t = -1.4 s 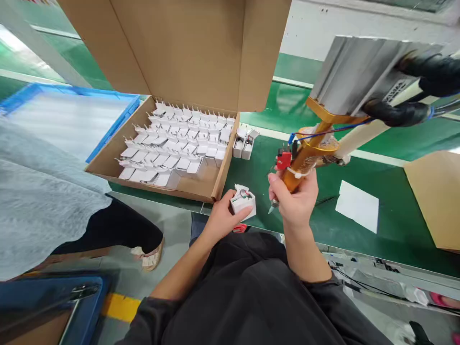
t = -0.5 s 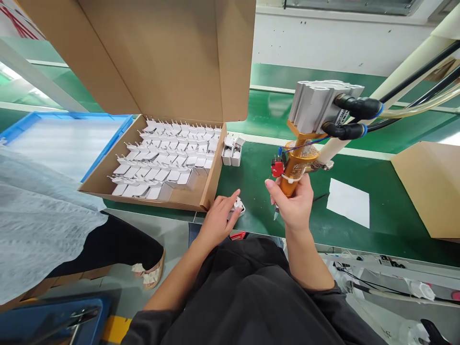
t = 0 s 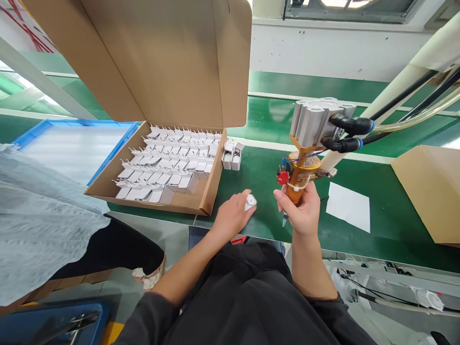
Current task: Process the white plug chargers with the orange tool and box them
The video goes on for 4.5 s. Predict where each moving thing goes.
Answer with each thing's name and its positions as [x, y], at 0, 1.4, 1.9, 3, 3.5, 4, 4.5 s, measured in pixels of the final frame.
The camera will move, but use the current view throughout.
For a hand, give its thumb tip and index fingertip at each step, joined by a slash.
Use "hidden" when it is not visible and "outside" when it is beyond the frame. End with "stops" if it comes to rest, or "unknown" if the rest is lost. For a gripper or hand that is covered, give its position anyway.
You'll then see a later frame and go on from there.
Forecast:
orange pneumatic dispensing tool: [301, 172] [311, 175] [298, 175] [260, 164] [256, 162] [259, 161] [293, 161]
white plug charger: [249, 201] [269, 160] stops
white plug charger: [236, 159] [238, 201] [236, 209] [232, 222] [238, 225] [240, 222] [231, 211]
left hand: [254, 207]/[250, 192] [232, 209]/[231, 202] [241, 213]/[238, 199] [244, 228]/[240, 217] [255, 227]/[250, 218] [255, 224]/[250, 216] [242, 219]/[240, 207]
right hand: [275, 192]/[286, 186] [289, 198]/[299, 192] [272, 195]/[283, 189] [230, 187]/[242, 185] [216, 190]/[236, 186] [221, 193]/[239, 187] [258, 181]/[275, 180]

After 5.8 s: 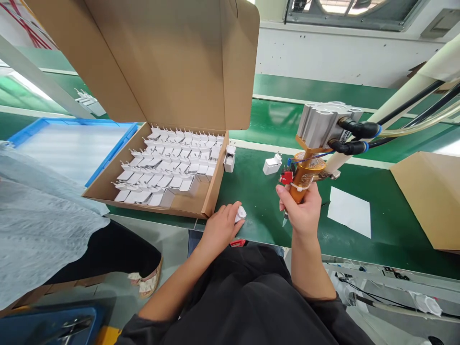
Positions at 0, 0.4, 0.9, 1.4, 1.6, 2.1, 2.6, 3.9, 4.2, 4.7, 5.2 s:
orange pneumatic dispensing tool: [306, 172] [331, 182] [327, 182] [324, 182] [323, 183] [321, 182] [277, 174] [265, 172] [268, 173] [285, 169] [301, 170]
white plug charger: [240, 214] [283, 179] [276, 172] stops
white plug charger: [229, 160] [229, 160] [229, 160] [229, 160] [237, 155] [235, 215] [240, 222] [243, 233] [244, 232] [232, 219] [238, 210]
left hand: [242, 218]/[239, 207] [283, 186]/[281, 173] [248, 164]/[240, 149] [242, 163]/[238, 146] [235, 167]/[237, 147] [232, 224]/[239, 217] [243, 229]/[241, 214] [255, 236]/[250, 226] [261, 233]/[253, 221] [243, 225]/[238, 215] [244, 211]/[246, 201]
right hand: [277, 188]/[287, 187] [303, 197]/[313, 193] [302, 201]/[311, 198] [300, 201]/[308, 197] [298, 201]/[306, 198] [293, 200]/[305, 196] [244, 200]/[261, 195] [222, 198]/[245, 201] [233, 197]/[241, 190] [253, 193]/[265, 189] [266, 189]/[282, 188]

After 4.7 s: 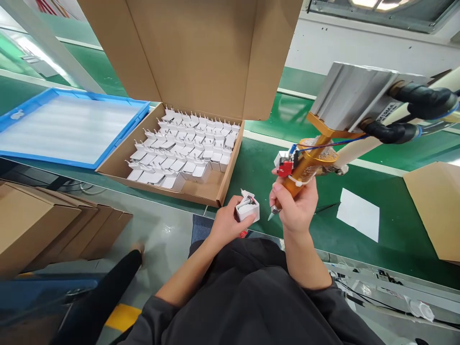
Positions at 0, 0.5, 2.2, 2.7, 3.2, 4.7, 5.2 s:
orange pneumatic dispensing tool: [311, 161] [329, 164] hidden [356, 173] [354, 177] [357, 153] [357, 153]
white plug charger: [281, 159] [281, 159] [287, 157] [268, 113] hidden hidden hidden
white plug charger: [289, 167] [289, 167] [290, 165] [270, 116] hidden hidden hidden
white plug charger: [247, 208] [251, 200] [289, 174] [267, 120] hidden hidden hidden
left hand: [252, 215]/[246, 206] [254, 202]/[256, 193] [293, 181]/[291, 150] [274, 123]/[266, 104] [306, 155]/[298, 152] [168, 166]/[165, 171] [173, 165]/[175, 172]
right hand: [275, 183]/[286, 181] [285, 181]/[300, 181] unknown

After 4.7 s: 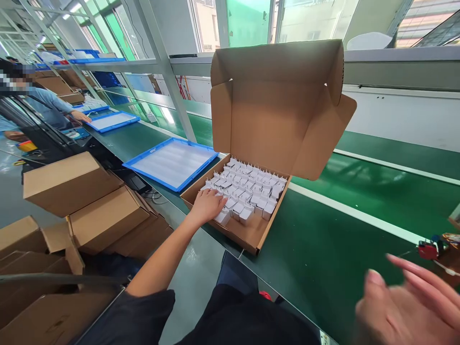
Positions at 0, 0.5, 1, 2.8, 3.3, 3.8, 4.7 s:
bunch of white plug chargers: [243, 212] [243, 212] [236, 209] [328, 221] stops
bunch of white plug chargers: hidden hidden hidden [213, 208] [213, 204] [239, 185] [317, 228]
left hand: [226, 198]/[221, 200] [230, 198]/[229, 203] [231, 197]/[231, 193] [222, 171]/[215, 171] unknown
right hand: [341, 255]/[367, 245] [261, 215]/[237, 198] [249, 210]/[228, 207] [260, 219]/[245, 198] [219, 211]/[207, 205] [253, 195]/[238, 186] [332, 244]/[309, 219]

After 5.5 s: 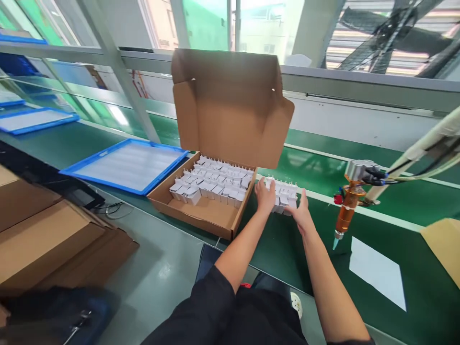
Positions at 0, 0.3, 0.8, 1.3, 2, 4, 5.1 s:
bunch of white plug chargers: [185, 191] [185, 191] [189, 194] [188, 202] [277, 219] [277, 205] [277, 205]
bunch of white plug chargers: hidden hidden hidden hidden [233, 199] [218, 203] [208, 211]
left hand: [272, 183]/[265, 179] [226, 181]/[230, 181] [179, 181]/[178, 179] [162, 192]/[165, 186] [188, 184]/[188, 180] [208, 208]/[209, 198] [212, 221]/[214, 211]
right hand: [285, 206]/[301, 185] [259, 188]/[262, 168] [201, 194]/[184, 190] [195, 202]/[169, 200] [282, 223]/[261, 219] [226, 218]/[221, 197] unknown

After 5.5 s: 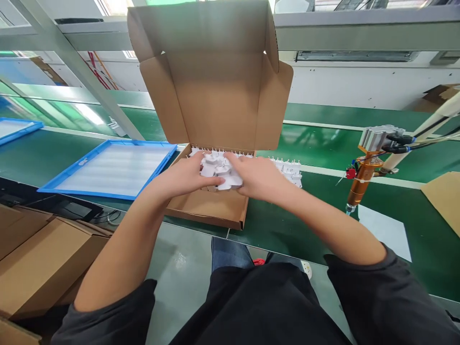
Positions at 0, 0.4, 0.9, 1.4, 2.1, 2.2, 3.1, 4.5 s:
orange pneumatic dispensing tool: [365, 172] [365, 172] [365, 172] [367, 172] [378, 189] [373, 189] [319, 181] [301, 185]
bunch of white plug chargers: [219, 172] [287, 213] [271, 199] stops
white plug charger: hidden hidden [300, 205] [300, 205] [301, 209] [287, 220] [276, 232] [272, 237]
left hand: [224, 176]/[214, 161] [287, 218]/[272, 196] [277, 216]/[260, 191] [272, 203]/[257, 178] [295, 218]/[294, 201] [284, 228]/[285, 215] [281, 239]/[275, 225] [280, 242]/[274, 232]
right hand: [239, 187]/[228, 163] [299, 225]/[287, 199] [364, 191]/[377, 180] [345, 193]/[347, 187] [348, 213]/[351, 209] [342, 214]/[345, 210] [280, 203]/[295, 198] [265, 203]/[282, 200]

